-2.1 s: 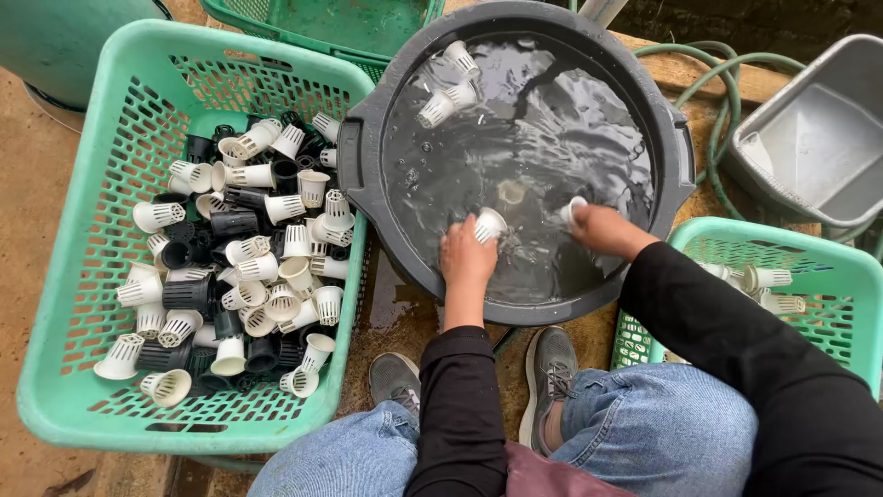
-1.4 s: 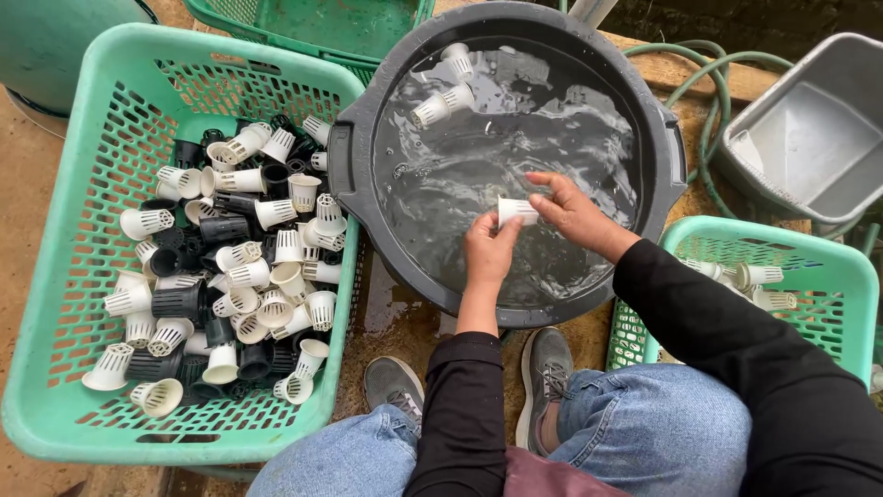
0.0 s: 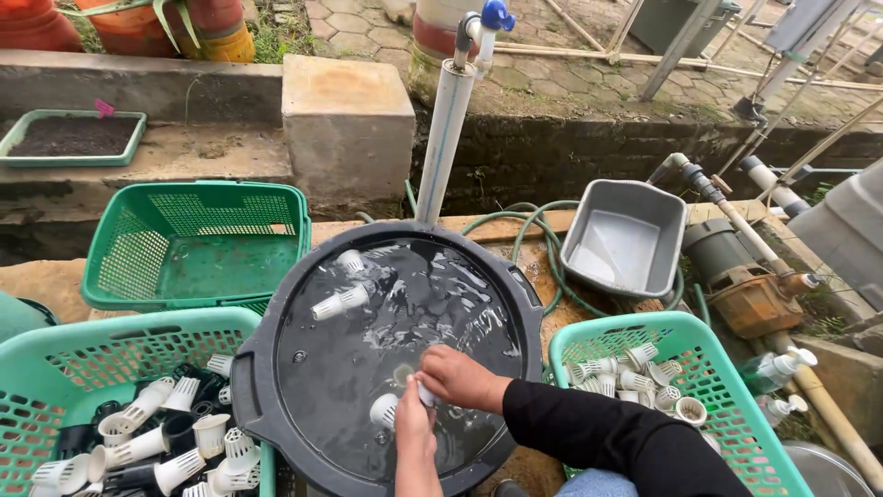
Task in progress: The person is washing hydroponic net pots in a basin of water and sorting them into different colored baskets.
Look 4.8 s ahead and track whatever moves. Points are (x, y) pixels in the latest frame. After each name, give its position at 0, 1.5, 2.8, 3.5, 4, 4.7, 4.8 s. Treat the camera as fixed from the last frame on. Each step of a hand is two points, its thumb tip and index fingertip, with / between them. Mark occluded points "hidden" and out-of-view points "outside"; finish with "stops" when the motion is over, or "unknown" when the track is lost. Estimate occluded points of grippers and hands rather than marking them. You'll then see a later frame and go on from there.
white slotted net pot: (426, 392) (412, 378) (409, 383) (431, 410) (415, 392) stops
left hand: (409, 375)/(431, 376) (407, 387)/(409, 383) (403, 396)/(401, 373) (421, 393)/(430, 402) (400, 392)/(401, 385) (385, 388)/(401, 386) (387, 390)/(407, 391)
right hand: (420, 378)/(427, 373) (440, 342)/(424, 357) (424, 370)/(421, 359) (418, 396)/(428, 388) (449, 337)/(435, 351) (414, 393)/(407, 380) (422, 408)/(417, 394)

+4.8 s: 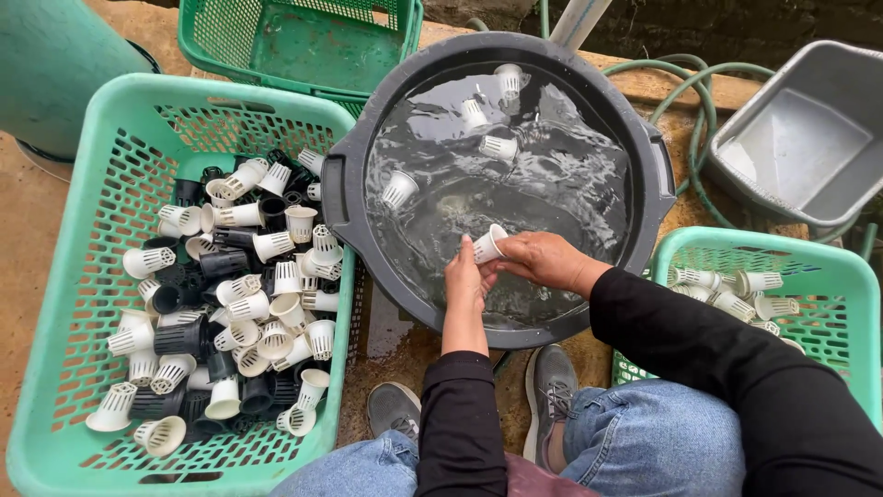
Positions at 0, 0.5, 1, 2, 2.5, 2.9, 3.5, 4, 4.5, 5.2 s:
white slotted net pot: (488, 244) (502, 260) (349, 228) hidden hidden hidden hidden hidden hidden hidden
white slotted net pot: (498, 148) (498, 148) (493, 148) (482, 200) (641, 231) (779, 253) (648, 220) (629, 224) (698, 246) (724, 254)
left hand: (465, 236)/(483, 243) (503, 266)/(492, 253) (355, 231)/(331, 225) (481, 222)/(494, 233) (497, 226)/(502, 246) (543, 196)/(536, 171) (486, 129)/(491, 142) (467, 143)/(471, 149) (510, 172)/(500, 170) (525, 194)/(517, 164)
right hand: (501, 266)/(499, 250) (507, 254)/(508, 252) (513, 158)/(516, 162) (521, 257)/(507, 246) (525, 247)/(524, 236) (556, 213)/(556, 210) (527, 178)/(517, 175) (512, 228)/(506, 192) (546, 175)/(525, 172) (544, 159)/(516, 179)

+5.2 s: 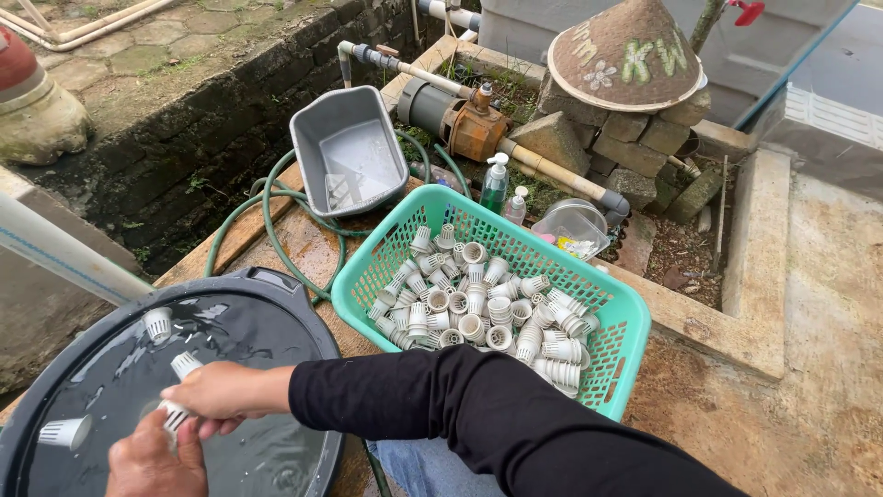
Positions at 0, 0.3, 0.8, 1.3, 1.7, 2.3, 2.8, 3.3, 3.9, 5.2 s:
white slotted net pot: (174, 416) (129, 436) (169, 406) (156, 406) (126, 431) (153, 417) (167, 409) (125, 431) (155, 402) (176, 396)
left hand: (182, 421)/(147, 416) (102, 450)/(132, 439) (183, 421)/(136, 406) (171, 432)/(131, 413) (134, 439)/(104, 446) (166, 449)/(102, 421) (184, 431)/(150, 414) (141, 435)/(159, 425) (197, 433)/(101, 414) (177, 429)/(146, 403)
right hand: (160, 391)/(172, 416) (146, 414)/(139, 417) (162, 372)/(177, 394) (160, 377)/(174, 403) (163, 408)/(143, 406) (163, 377)/(172, 397) (154, 384)/(179, 403) (154, 406)/(141, 408) (172, 366)/(187, 383) (164, 366)/(183, 387)

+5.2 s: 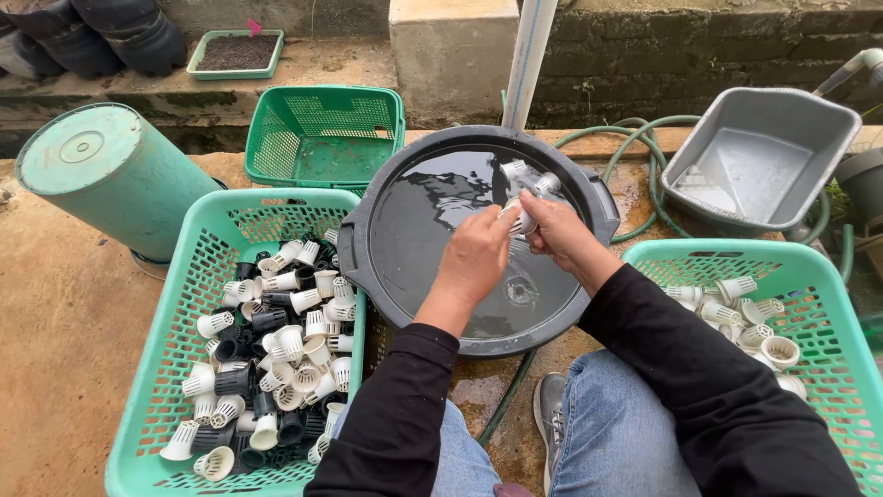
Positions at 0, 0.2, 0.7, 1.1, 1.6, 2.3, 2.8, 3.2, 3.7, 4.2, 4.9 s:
white slotted net pot: (519, 217) (499, 211) (495, 212) (508, 221) (493, 207) (485, 222) (475, 224) (481, 220) (429, 239) (450, 291) (460, 282)
left hand: (509, 236)/(515, 205) (502, 228)/(488, 202) (499, 230)/(471, 189) (499, 237)/(500, 205) (493, 222)/(488, 194) (457, 208)/(478, 189) (450, 207)/(468, 190) (476, 219)/(476, 194) (416, 220)/(425, 231) (442, 277)/(453, 274) (457, 287)/(453, 267)
right hand: (523, 192)/(518, 216) (521, 201)/(509, 210) (510, 209)/(494, 214) (512, 190)/(499, 219) (493, 224)/(499, 225) (502, 218)/(496, 211) (483, 253)/(480, 212) (489, 231)/(482, 210) (520, 231)/(510, 229) (492, 248)/(475, 257) (496, 252)/(480, 255)

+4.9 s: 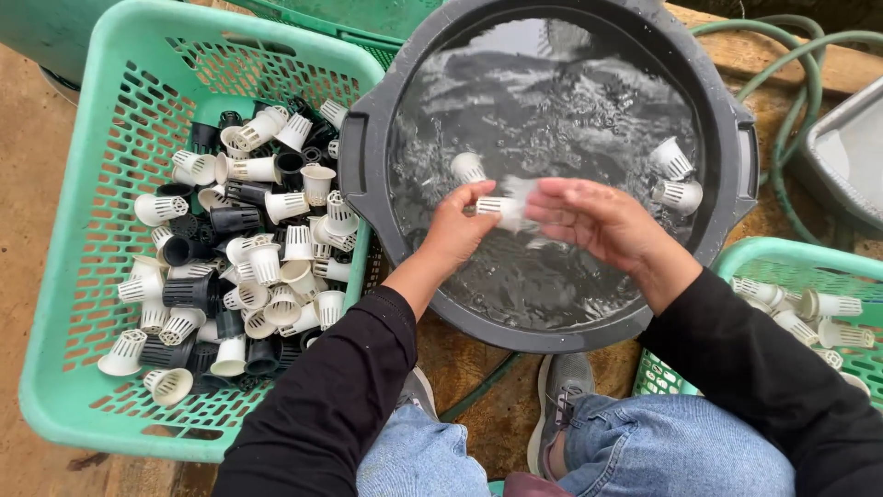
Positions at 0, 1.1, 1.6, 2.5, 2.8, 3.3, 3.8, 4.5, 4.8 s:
white slotted net pot: (499, 210) (496, 221) (519, 221) (523, 213) (540, 226) (555, 224) (286, 175) (265, 226) (265, 226)
white slotted net pot: (671, 159) (671, 159) (671, 159) (671, 159) (671, 159) (671, 159) (645, 216) (562, 200) (544, 223)
left hand: (495, 216)/(494, 185) (473, 204)/(489, 213) (493, 216)/(503, 215) (505, 194)/(522, 220) (508, 205)/(503, 219) (544, 240)/(555, 199) (299, 198)/(265, 172) (456, 230)/(438, 178) (520, 263)/(503, 210)
right hand: (569, 191)/(541, 186) (599, 209)/(586, 214) (527, 245)/(527, 232) (533, 233)/(527, 231) (547, 221)/(557, 236) (564, 250)/(553, 240) (660, 228)/(636, 193) (569, 205)/(574, 198) (555, 220)/(557, 230)

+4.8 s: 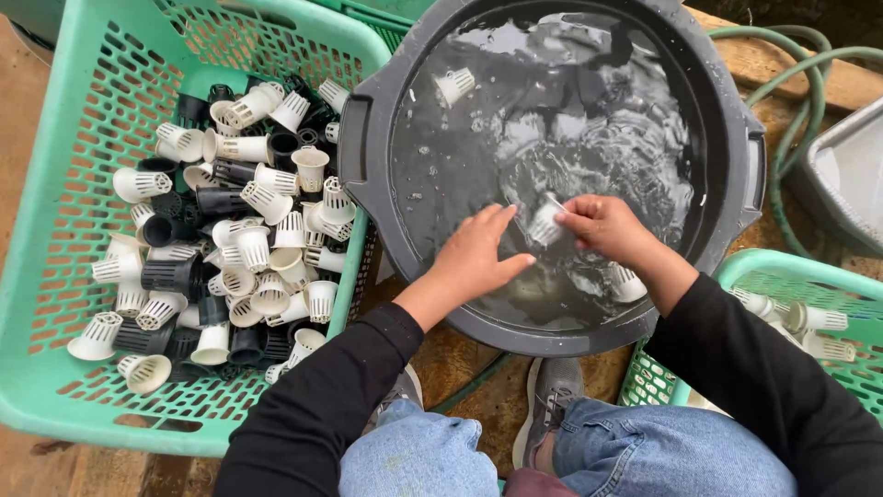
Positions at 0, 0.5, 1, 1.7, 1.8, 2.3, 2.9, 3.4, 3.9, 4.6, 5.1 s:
white slotted net pot: (548, 221) (505, 243) (515, 275) (539, 253) (542, 253) (553, 321) (544, 270) (561, 285) (525, 219) (534, 207) (532, 226)
left hand: (525, 260)/(510, 206) (498, 259)/(510, 253) (490, 302)/(518, 291) (524, 273)/(531, 250) (528, 268)/(527, 246) (498, 349)/(536, 352) (535, 290)/(525, 269) (542, 354)/(553, 350) (500, 245)/(504, 206) (502, 238)/(505, 198) (507, 263)/(510, 220)
right hand: (558, 219)/(559, 229) (521, 260)/(516, 256) (519, 266)/(517, 253) (541, 253)/(527, 234) (543, 257)/(531, 233) (533, 316)/(529, 296) (528, 268)/(543, 264) (545, 283)/(533, 270) (606, 192)/(577, 187) (601, 200)/(568, 191) (530, 242)/(527, 243)

